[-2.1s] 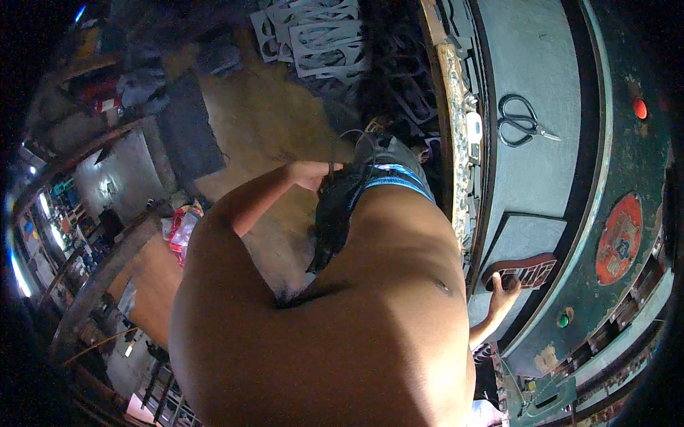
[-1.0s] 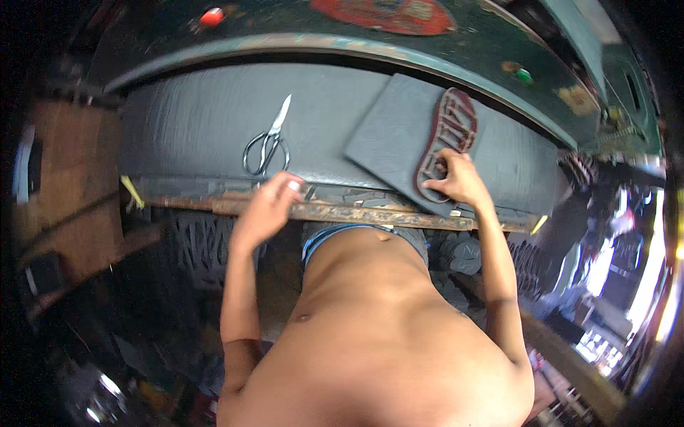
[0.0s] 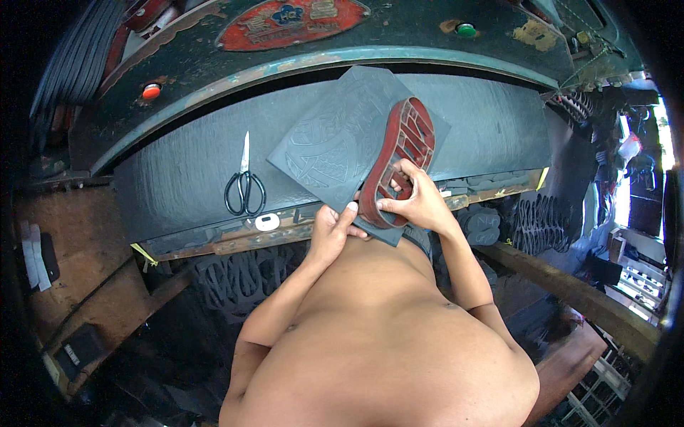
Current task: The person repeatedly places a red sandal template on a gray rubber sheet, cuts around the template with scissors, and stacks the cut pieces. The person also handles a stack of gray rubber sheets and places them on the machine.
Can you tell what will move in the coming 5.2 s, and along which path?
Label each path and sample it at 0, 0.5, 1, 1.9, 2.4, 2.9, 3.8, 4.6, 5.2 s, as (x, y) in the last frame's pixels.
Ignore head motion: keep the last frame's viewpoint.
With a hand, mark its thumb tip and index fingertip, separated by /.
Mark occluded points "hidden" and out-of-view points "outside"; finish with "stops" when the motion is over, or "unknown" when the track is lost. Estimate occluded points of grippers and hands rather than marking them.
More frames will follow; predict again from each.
red sandal template die: (398, 162) (398, 164) (413, 172) (512, 160) (490, 144) (493, 139) stops
black-handled scissors: (245, 180) (245, 180) (245, 180) (245, 180) (245, 179) (243, 172) (307, 194) (301, 241) (333, 167)
gray rubber sheet: (347, 144) (349, 143) (353, 145) (349, 154) (357, 151) (355, 145) (350, 144) (390, 182) (407, 171)
gray rubber sole piece: hidden hidden hidden (374, 162) (383, 158) (380, 152) (378, 148) (384, 144) (389, 141)
left hand: (354, 203)/(362, 196) (351, 200)/(358, 193) (351, 194)/(360, 193) (333, 198)/(328, 187) (253, 206)/(248, 198) (239, 198)/(237, 190) (320, 193)/(318, 170) (330, 258)/(328, 203) (333, 187)/(324, 148)
right hand: (378, 208)/(391, 177) (391, 203)/(397, 175) (404, 203)/(406, 178) (497, 180)/(492, 152) (450, 168)/(468, 152) (391, 159)/(407, 158) (387, 151)/(399, 159) (396, 188)/(400, 176) (414, 145)/(389, 126)

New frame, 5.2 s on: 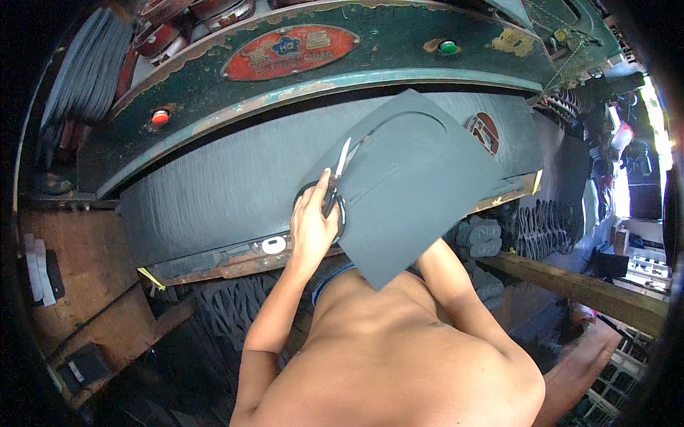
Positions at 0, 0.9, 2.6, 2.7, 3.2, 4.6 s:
black-handled scissors: (335, 187) (289, 182) (243, 216) (243, 217) (314, 224) (301, 220)
gray rubber sheet: (404, 187) (390, 168) (366, 180) (364, 180) (365, 181) (372, 177)
gray rubber sole piece: (385, 160) (377, 156) (335, 175) (334, 176) (334, 170) (337, 166)
left hand: (335, 206)/(325, 170) (310, 178)/(291, 163) (260, 209)/(257, 202) (253, 214)/(251, 206) (298, 241)/(301, 231) (320, 214)/(323, 206)
right hand: (409, 162)/(384, 146) (416, 166)/(394, 151) (304, 179)/(323, 165) (303, 178)/(323, 166) (310, 162)/(324, 161) (326, 142)/(334, 151)

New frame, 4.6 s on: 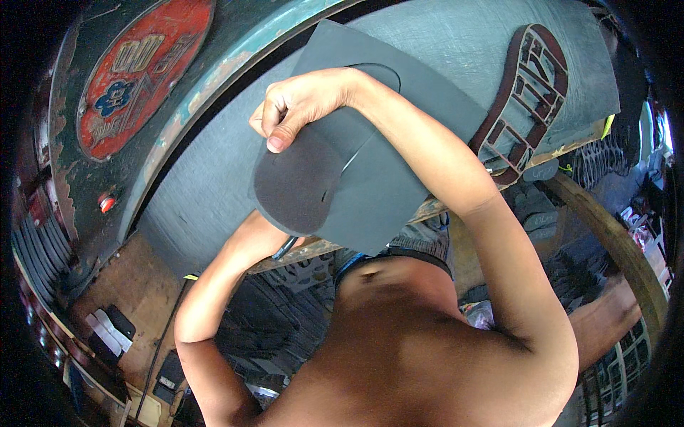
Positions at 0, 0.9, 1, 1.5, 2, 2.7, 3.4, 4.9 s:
black-handled scissors: (286, 247) (294, 237) (294, 238) (297, 234) (303, 226) (325, 215) (315, 214) (322, 214)
gray rubber sheet: (372, 149) (373, 142) (376, 142) (379, 143) (384, 140) (392, 136) (392, 135) (360, 153)
gray rubber sole piece: (310, 162) (311, 154) (311, 154) (312, 152) (316, 143) (318, 131) (319, 128) (303, 173)
left hand: (312, 217)/(317, 199) (327, 190)/(336, 174) (322, 197)/(329, 187) (328, 185)/(338, 165) (326, 193)/(332, 181) (333, 190)/(348, 150) (329, 191)/(327, 177) (323, 197)/(319, 176)
right hand: (270, 158)/(300, 140) (271, 142)/(300, 125) (272, 139)/(300, 123) (272, 133)/(306, 117) (281, 117)/(310, 103) (289, 96)/(311, 93) (288, 85)/(300, 97) (354, 88)/(369, 62)

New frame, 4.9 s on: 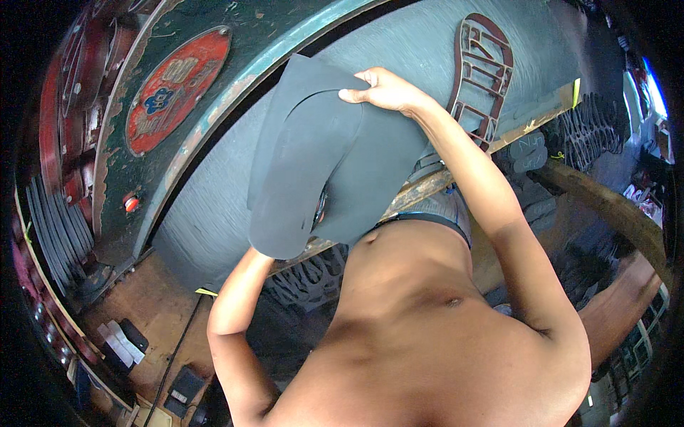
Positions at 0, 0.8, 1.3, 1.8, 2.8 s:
black-handled scissors: (322, 208) (334, 204) (326, 194) (335, 195) (348, 201)
left hand: (321, 192)/(317, 175) (327, 193)/(324, 170) (323, 197)/(320, 175) (333, 188)/(329, 170) (354, 209)/(345, 168)
right hand: (337, 99)/(350, 79) (334, 89)/(344, 104) (330, 85)/(356, 78) (340, 92)/(365, 86) (350, 82)/(353, 89)

